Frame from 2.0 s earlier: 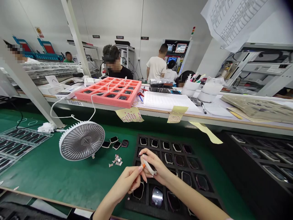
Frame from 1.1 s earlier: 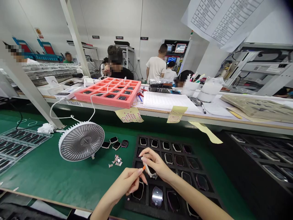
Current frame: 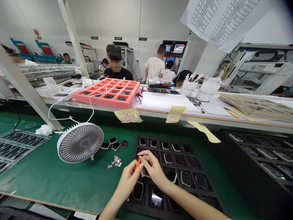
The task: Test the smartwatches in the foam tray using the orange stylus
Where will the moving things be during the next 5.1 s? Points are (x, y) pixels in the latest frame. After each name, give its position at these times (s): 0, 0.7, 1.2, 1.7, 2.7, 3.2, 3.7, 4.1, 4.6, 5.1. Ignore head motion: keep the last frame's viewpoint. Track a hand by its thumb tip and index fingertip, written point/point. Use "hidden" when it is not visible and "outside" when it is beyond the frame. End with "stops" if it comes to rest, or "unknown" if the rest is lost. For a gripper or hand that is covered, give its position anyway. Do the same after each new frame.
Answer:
orange stylus: (138, 163) (115, 165) (113, 165) (114, 162) (123, 163) (155, 172) (154, 173) (155, 178) (150, 172) (120, 164)
silver smartwatch: (145, 169) (138, 171) (139, 169) stops
silver smartwatch: hidden hidden hidden (152, 170) (154, 169) (159, 169) (159, 169) (159, 175) (158, 176) (158, 168)
left hand: (144, 163)/(139, 172) (123, 162)/(116, 172) (121, 162)/(114, 171) (118, 160)/(113, 169) (126, 164)/(126, 168) (153, 173)/(153, 187) (153, 173)/(153, 188) (156, 177)/(155, 192) (156, 174)/(153, 185) (127, 162)/(122, 171)
right hand: (140, 158)/(138, 156) (136, 166)/(132, 170) (140, 167)/(134, 160) (152, 172)/(150, 161) (152, 169)/(149, 165) (157, 160)/(157, 161) (156, 160)/(157, 164) (158, 165)/(155, 164) (157, 167)/(156, 168) (157, 166)/(155, 163)

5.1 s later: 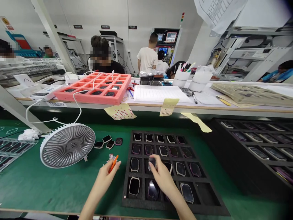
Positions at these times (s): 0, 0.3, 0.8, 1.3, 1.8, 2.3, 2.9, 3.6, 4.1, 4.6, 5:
orange stylus: (114, 164) (108, 162) (117, 160) (152, 170) (156, 171) (156, 171) (129, 163) (104, 163) (118, 161) (160, 170) (159, 171)
silver smartwatch: (168, 167) (168, 167) (163, 164) (160, 166) (160, 168) (160, 170) (167, 164) (164, 166) stops
silver smartwatch: (181, 169) (181, 169) (181, 169) (181, 169) (181, 169) (181, 169) (181, 169) (181, 169) (179, 167) (165, 169) (164, 169)
left hand: (121, 161)/(117, 169) (113, 160)/(111, 164) (121, 160)/(122, 161) (150, 171)/(151, 180) (156, 171)/(159, 186) (156, 171)/(158, 184) (137, 162)/(133, 173) (109, 162)/(107, 168) (121, 162)/(123, 163) (158, 171)/(158, 186) (158, 172)/(157, 187)
right hand: (152, 161)/(150, 158) (162, 163)/(161, 156) (161, 166)/(160, 158) (163, 160)/(160, 156) (158, 158)/(158, 162) (157, 158)/(156, 161) (167, 156)/(165, 157) (179, 166)/(178, 159) (176, 164)/(174, 162) (162, 157)/(162, 160) (160, 158)/(161, 161)

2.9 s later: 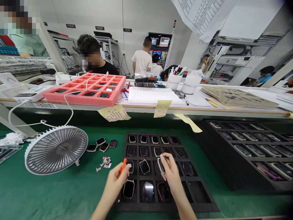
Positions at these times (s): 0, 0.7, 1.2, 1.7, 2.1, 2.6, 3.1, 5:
orange stylus: (123, 166) (97, 167) (111, 165) (154, 172) (153, 172) (153, 173) (154, 174) (98, 169)
silver smartwatch: (174, 169) (174, 169) (173, 168) (159, 171) (157, 172) (157, 173) (157, 172) (177, 168)
left hand: (131, 165)/(127, 176) (102, 166)/(100, 173) (115, 166)/(117, 166) (152, 173)/(153, 188) (152, 174)/(151, 189) (151, 174)/(151, 190) (153, 174)/(153, 190) (105, 168)/(99, 177)
right hand: (161, 157)/(159, 158) (173, 167)/(172, 160) (170, 165)/(168, 163) (156, 158)/(156, 162) (154, 159)/(155, 163) (155, 160)/(155, 164) (154, 160)/(153, 162) (188, 162)/(187, 164)

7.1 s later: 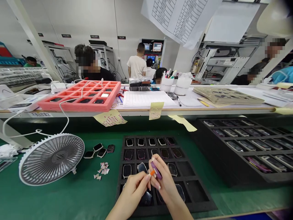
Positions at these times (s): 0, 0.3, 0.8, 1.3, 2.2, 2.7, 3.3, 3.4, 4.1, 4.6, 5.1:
orange stylus: (152, 174) (151, 174) (150, 174) (133, 170) (97, 170) (132, 201) (135, 178) (136, 177) (155, 172) stops
black foam tray of smartwatches: (157, 169) (157, 169) (157, 169) (157, 169) (157, 169) (156, 167) (156, 154) stops
purple smartwatch: (156, 170) (154, 171) (153, 172) (158, 168) (178, 151) stops
silver smartwatch: (179, 193) (179, 193) (179, 193) (179, 193) (179, 193) (178, 184) (174, 167) (174, 167) (157, 169) (158, 169) (157, 172)
left hand: (150, 175)/(149, 191) (150, 174)/(149, 191) (150, 174)/(150, 190) (138, 169)/(136, 181) (102, 168)/(99, 175) (136, 211)/(134, 207) (140, 187)/(135, 185) (140, 187)/(135, 186) (154, 172)/(156, 186) (154, 172)/(155, 187) (155, 174)/(155, 189)
right hand: (153, 159)/(153, 164) (151, 160)/(151, 164) (150, 160)/(149, 162) (159, 159)/(159, 162) (178, 187)/(177, 186) (180, 190)/(173, 177) (172, 167)/(171, 164) (171, 166)/(170, 164) (155, 158)/(155, 162) (156, 158)/(156, 163) (154, 161)/(154, 166)

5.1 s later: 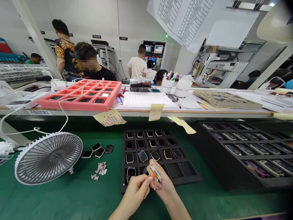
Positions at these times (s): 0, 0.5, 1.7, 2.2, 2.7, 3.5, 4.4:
orange stylus: (153, 176) (144, 179) (96, 172) (94, 173) (146, 174) (147, 176) (138, 179)
silver smartwatch: (156, 174) (153, 174) hidden (173, 171) stops
purple smartwatch: hidden hidden (160, 170) (159, 169) (151, 171) (151, 173) (147, 177)
left hand: (153, 176)/(153, 191) (153, 176)/(151, 186) (99, 171)/(97, 179) (97, 172)/(96, 177) (145, 175)/(148, 189) (145, 177)/(145, 192) (147, 176)/(143, 186)
right hand: (152, 163)/(152, 167) (151, 162)/(151, 167) (158, 170)/(157, 165) (158, 170)/(156, 167) (148, 159)/(148, 164) (149, 160)/(148, 166) (145, 162)/(145, 166)

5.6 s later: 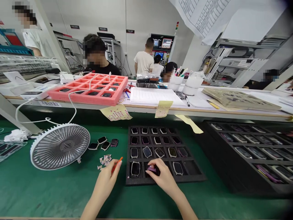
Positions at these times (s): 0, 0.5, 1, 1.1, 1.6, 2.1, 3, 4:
orange stylus: (117, 164) (149, 169) (151, 169) (151, 169) (151, 170) (149, 165) (132, 168) (116, 165)
left hand: (121, 162)/(122, 165) (148, 169)/(149, 178) (150, 169)/(150, 181) (150, 169)/(150, 182) (151, 169)/(151, 183) (150, 167)/(147, 179) (138, 165)/(134, 174) (121, 163)/(118, 173)
right hand: (149, 169)/(148, 167) (153, 155)/(152, 156) (153, 156)/(152, 158) (152, 156)/(152, 158) (152, 158)/(148, 158) (151, 158)/(150, 160) (151, 154)/(149, 156) (148, 165)/(147, 168)

